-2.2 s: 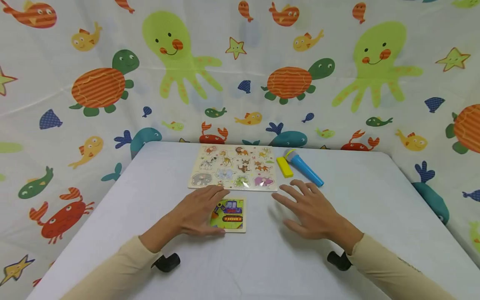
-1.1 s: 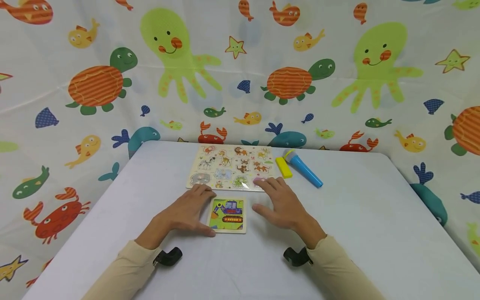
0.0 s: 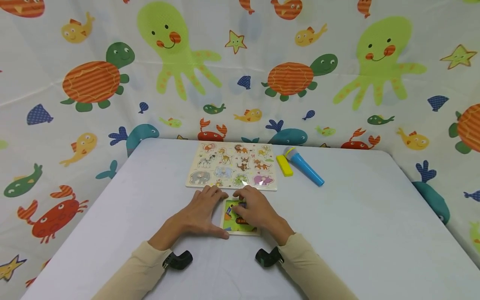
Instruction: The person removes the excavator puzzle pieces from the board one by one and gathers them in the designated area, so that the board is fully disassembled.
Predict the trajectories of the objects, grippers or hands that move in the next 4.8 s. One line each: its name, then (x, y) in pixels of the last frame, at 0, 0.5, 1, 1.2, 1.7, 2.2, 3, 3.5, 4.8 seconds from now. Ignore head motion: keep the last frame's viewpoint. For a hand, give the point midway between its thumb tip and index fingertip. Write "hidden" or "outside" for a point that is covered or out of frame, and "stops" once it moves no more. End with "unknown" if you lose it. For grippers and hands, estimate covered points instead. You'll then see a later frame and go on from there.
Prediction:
green corner piece with excavator arm: (230, 207) (231, 206) (231, 207) (231, 207) (231, 206) (231, 205) (238, 201) (252, 195) (262, 196)
right hand: (228, 204) (226, 206) (225, 207) (225, 207) (225, 207) (227, 203) (235, 197) (249, 190) (261, 195)

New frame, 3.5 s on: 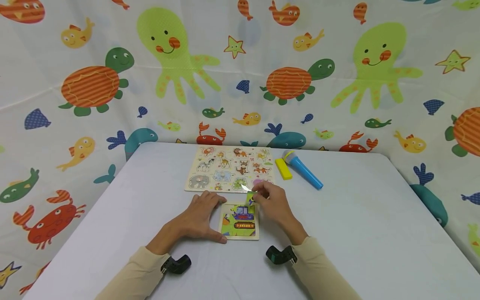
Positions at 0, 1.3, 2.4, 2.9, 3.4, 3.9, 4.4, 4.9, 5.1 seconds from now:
green corner piece with excavator arm: (251, 198) (262, 200) stops
right hand: (248, 193) (260, 198) (259, 201) (255, 199) (240, 201) (227, 212) stops

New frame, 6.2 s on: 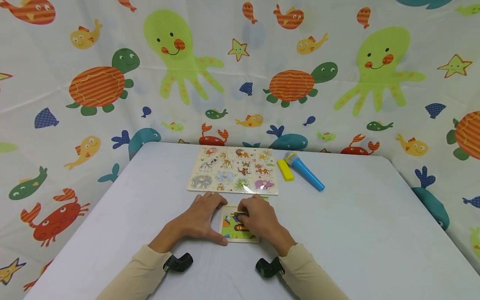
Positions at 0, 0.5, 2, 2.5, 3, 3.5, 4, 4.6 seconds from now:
green edge piece with cab window: (240, 213) (240, 213) (251, 200) (264, 195) (274, 196) (275, 199) stops
right hand: (234, 217) (234, 217) (244, 202) (260, 194) (273, 194) (275, 198) stops

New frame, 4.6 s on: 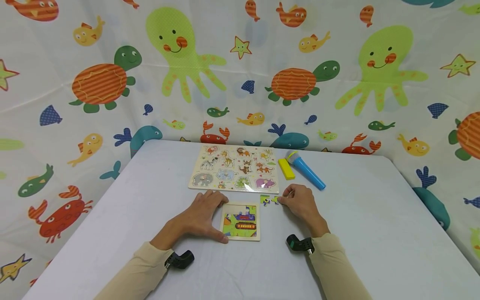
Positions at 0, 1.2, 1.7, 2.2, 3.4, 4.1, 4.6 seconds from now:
green corner piece with purple patch: (252, 210) (252, 210) (252, 210) (252, 211) (252, 212) (253, 210) (271, 203)
right hand: (278, 199) (258, 200) (245, 211) (240, 219) (240, 216) (242, 215) (264, 200)

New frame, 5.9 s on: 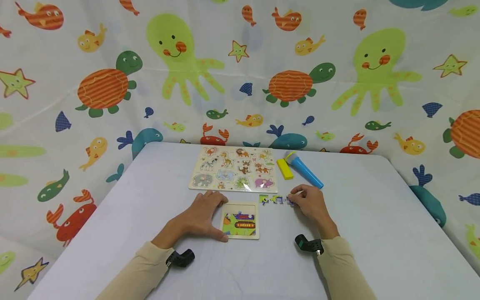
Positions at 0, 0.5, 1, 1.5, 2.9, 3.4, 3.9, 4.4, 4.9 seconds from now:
green edge piece with orange bucket: (228, 220) (228, 220) (228, 220) (228, 220) (228, 220) (228, 220) (229, 219) (230, 213) (247, 198)
right hand: (287, 195) (288, 196) (288, 197) (289, 192) (229, 217) (226, 220) (228, 220) (228, 214) (245, 197)

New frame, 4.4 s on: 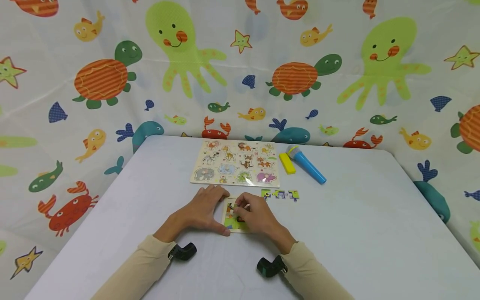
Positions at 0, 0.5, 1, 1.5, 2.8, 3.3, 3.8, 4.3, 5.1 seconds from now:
green edge piece with orange bucket: (233, 208) (249, 194) (260, 194) (264, 196) (266, 207) (265, 208) (265, 208) hidden hidden
right hand: (230, 209) (247, 192) (259, 192) (263, 197) (266, 205) (266, 207) (263, 205) (245, 209) (238, 216)

